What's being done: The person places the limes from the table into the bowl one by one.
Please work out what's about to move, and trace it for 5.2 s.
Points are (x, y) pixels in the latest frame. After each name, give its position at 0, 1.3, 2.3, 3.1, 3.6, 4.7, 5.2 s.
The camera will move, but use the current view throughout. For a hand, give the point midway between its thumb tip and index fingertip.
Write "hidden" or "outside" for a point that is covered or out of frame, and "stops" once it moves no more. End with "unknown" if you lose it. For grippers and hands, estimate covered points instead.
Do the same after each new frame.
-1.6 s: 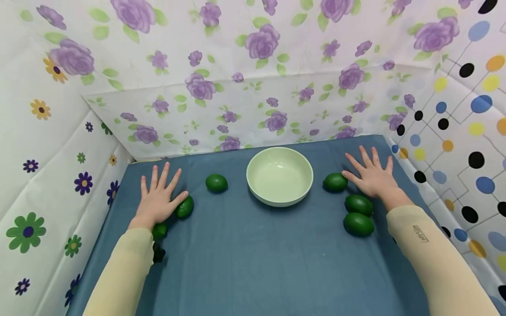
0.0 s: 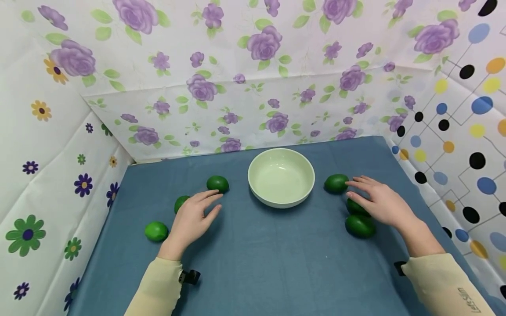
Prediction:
left hand: (221, 200) (264, 198) stops
right hand: (341, 188) (353, 201) (357, 209) (355, 221) (354, 221) (351, 227) (351, 228)

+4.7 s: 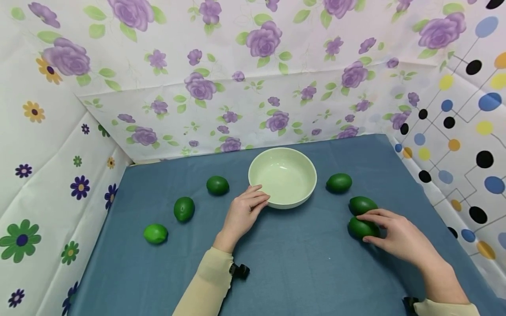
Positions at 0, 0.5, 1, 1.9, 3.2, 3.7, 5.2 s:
dark green lime: (363, 228) (363, 229) (362, 229) (363, 229) (358, 230) (354, 225) (323, 197)
right hand: (354, 228) (354, 229) (353, 230) (354, 227) (347, 229) (344, 224) (315, 198)

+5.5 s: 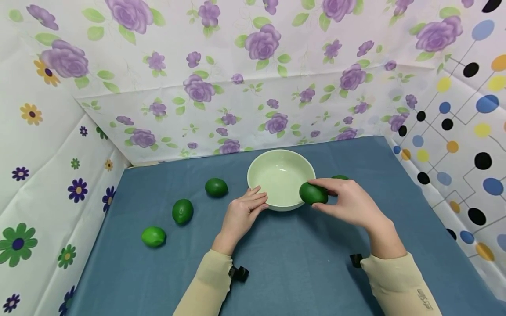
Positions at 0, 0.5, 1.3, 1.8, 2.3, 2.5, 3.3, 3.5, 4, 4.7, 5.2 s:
dark green lime: (314, 194) (302, 190) (290, 186) (286, 186) (282, 184) (280, 184) (276, 182) (276, 181) (274, 177) (274, 172) (274, 171)
right hand: (306, 194) (295, 191) (281, 185) (277, 186) (274, 183) (272, 183) (268, 181) (268, 181) (265, 176) (266, 170) (267, 170)

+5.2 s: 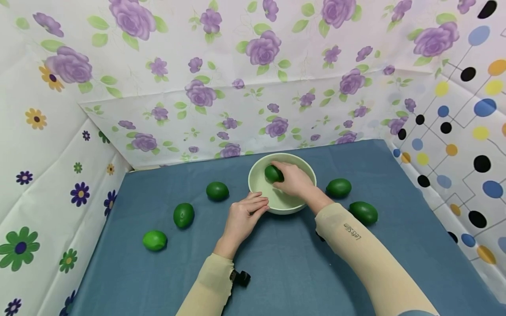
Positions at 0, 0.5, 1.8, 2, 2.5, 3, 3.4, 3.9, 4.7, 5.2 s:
right hand: (268, 173) (268, 171) (286, 177) (292, 178) (308, 179) (329, 180) (341, 185) (348, 190) (354, 200) (354, 205)

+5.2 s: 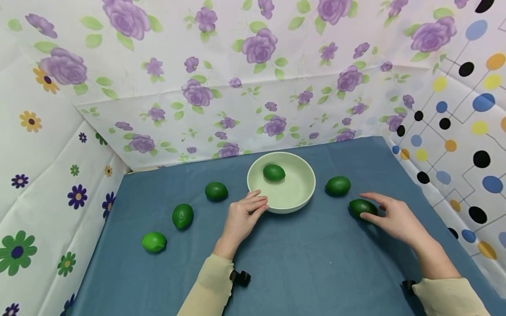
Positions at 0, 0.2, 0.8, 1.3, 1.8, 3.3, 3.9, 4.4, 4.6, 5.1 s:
dark green lime: (363, 210) (363, 210) (362, 210) (363, 210) (362, 210) (362, 210) (355, 204) (352, 199) (348, 197) (336, 192)
right hand: (353, 203) (353, 204) (351, 204) (352, 204) (351, 205) (351, 204) (344, 199) (342, 194) (339, 193) (327, 189)

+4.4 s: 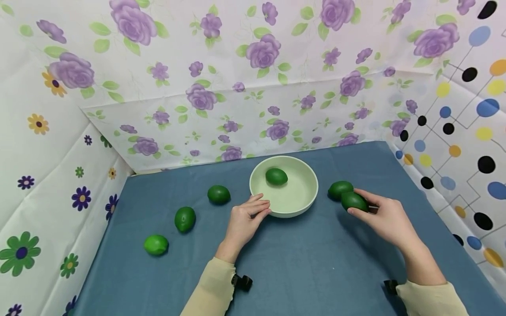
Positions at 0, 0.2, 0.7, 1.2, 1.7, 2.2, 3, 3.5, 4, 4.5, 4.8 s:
dark green lime: (355, 203) (351, 201) (339, 196) (336, 195) (331, 194) (323, 194) (309, 194) (303, 193) (302, 192) (298, 194) (297, 192)
right hand: (345, 198) (342, 197) (330, 193) (327, 192) (321, 191) (314, 191) (301, 192) (296, 191) (294, 189) (289, 191) (287, 191)

